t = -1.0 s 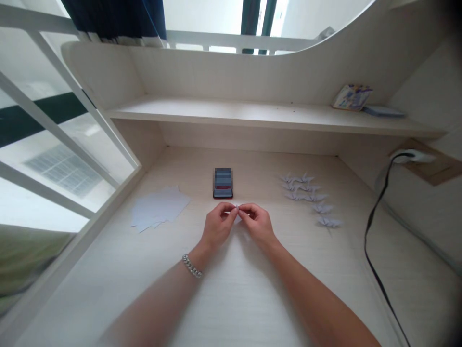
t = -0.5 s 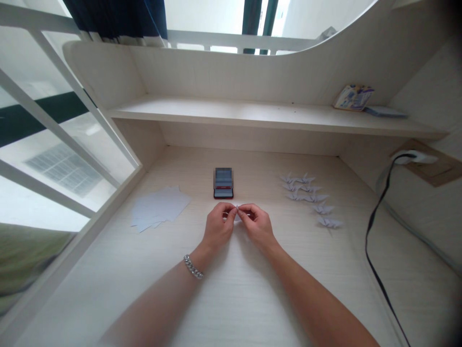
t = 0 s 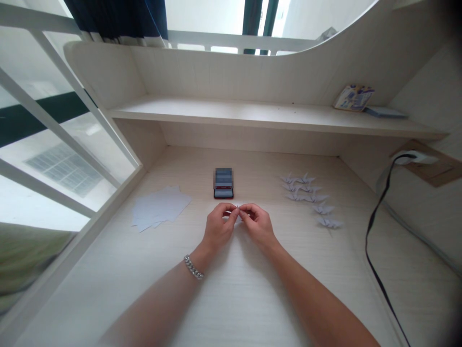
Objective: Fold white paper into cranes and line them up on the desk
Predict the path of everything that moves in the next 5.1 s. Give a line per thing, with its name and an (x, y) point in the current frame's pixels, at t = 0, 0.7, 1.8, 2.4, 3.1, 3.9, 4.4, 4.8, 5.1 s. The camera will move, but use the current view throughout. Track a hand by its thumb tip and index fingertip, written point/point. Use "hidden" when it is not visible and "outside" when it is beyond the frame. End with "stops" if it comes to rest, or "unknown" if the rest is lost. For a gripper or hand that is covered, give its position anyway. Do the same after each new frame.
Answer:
left hand: (237, 211)/(237, 209) (236, 211)/(235, 210) (236, 211)/(231, 204) (238, 213)/(233, 207) (236, 212)/(229, 202) (236, 211)/(230, 205) (233, 209)/(225, 203) (232, 208)/(227, 202) (233, 208)/(229, 202)
right hand: (240, 212)/(239, 211) (239, 213)/(238, 211) (236, 215)/(241, 213) (238, 213)/(245, 208) (232, 218)/(236, 212) (235, 215)/(236, 222) stops

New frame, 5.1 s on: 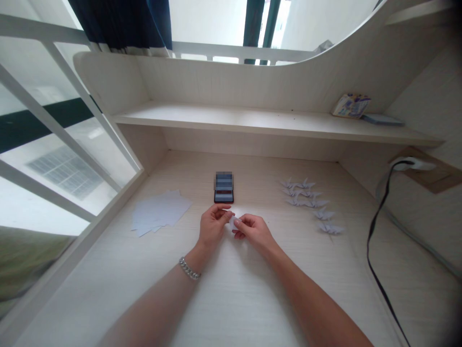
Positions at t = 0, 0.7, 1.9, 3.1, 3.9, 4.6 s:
partly folded white paper: (232, 223) (234, 224) (238, 214) (236, 218) (233, 215) (236, 217)
left hand: (233, 213)/(230, 207) (235, 214)/(228, 207) (238, 221)/(238, 215) (237, 217)/(230, 207) (233, 212)/(224, 204) (240, 218)/(230, 209)
right hand: (234, 220)/(235, 226) (236, 220)/(235, 227) (242, 218)/(243, 216) (239, 217)/(243, 213) (234, 221)/(236, 221) (240, 215)/(241, 220)

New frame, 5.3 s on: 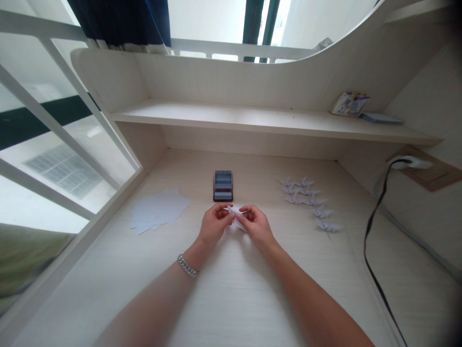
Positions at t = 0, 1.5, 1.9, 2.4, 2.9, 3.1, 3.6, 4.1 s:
left hand: (237, 215)/(233, 206) (238, 219)/(233, 211) (240, 219)/(235, 211) (238, 215)/(239, 217) (236, 213)/(236, 215) (238, 216)/(237, 217) (240, 217)/(240, 219) (237, 214)/(234, 213)

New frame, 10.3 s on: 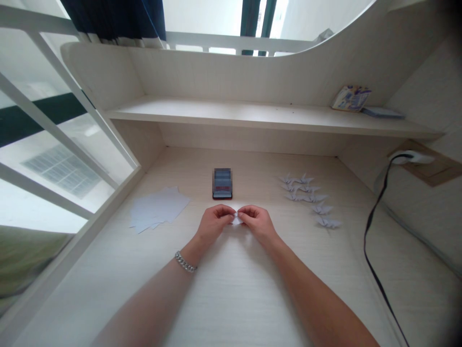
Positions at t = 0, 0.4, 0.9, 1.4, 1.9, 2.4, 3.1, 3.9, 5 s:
right hand: (239, 214)/(238, 213) (238, 214)/(237, 213) (238, 215)/(237, 214) (238, 215)/(237, 214) (239, 215)/(241, 212) (240, 215)/(240, 210) (241, 216)/(240, 211) (246, 220)/(240, 216) (248, 209)/(243, 206)

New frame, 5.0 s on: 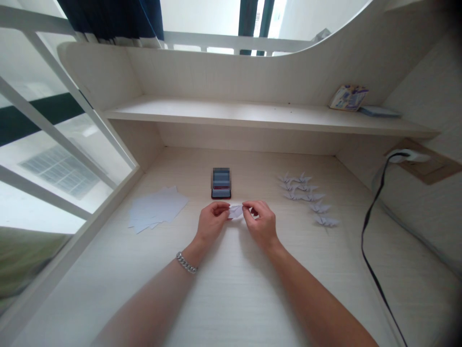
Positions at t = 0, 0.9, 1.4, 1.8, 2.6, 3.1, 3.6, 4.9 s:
left hand: (232, 212)/(229, 207) (230, 211)/(231, 207) (236, 216)/(236, 213) stops
right hand: (246, 208)/(242, 206) (239, 210)/(238, 210) (237, 215)/(236, 215) (237, 217)/(235, 215) (237, 217)/(234, 215) (239, 216)/(235, 213) (240, 213)/(238, 210) (240, 215)/(237, 217)

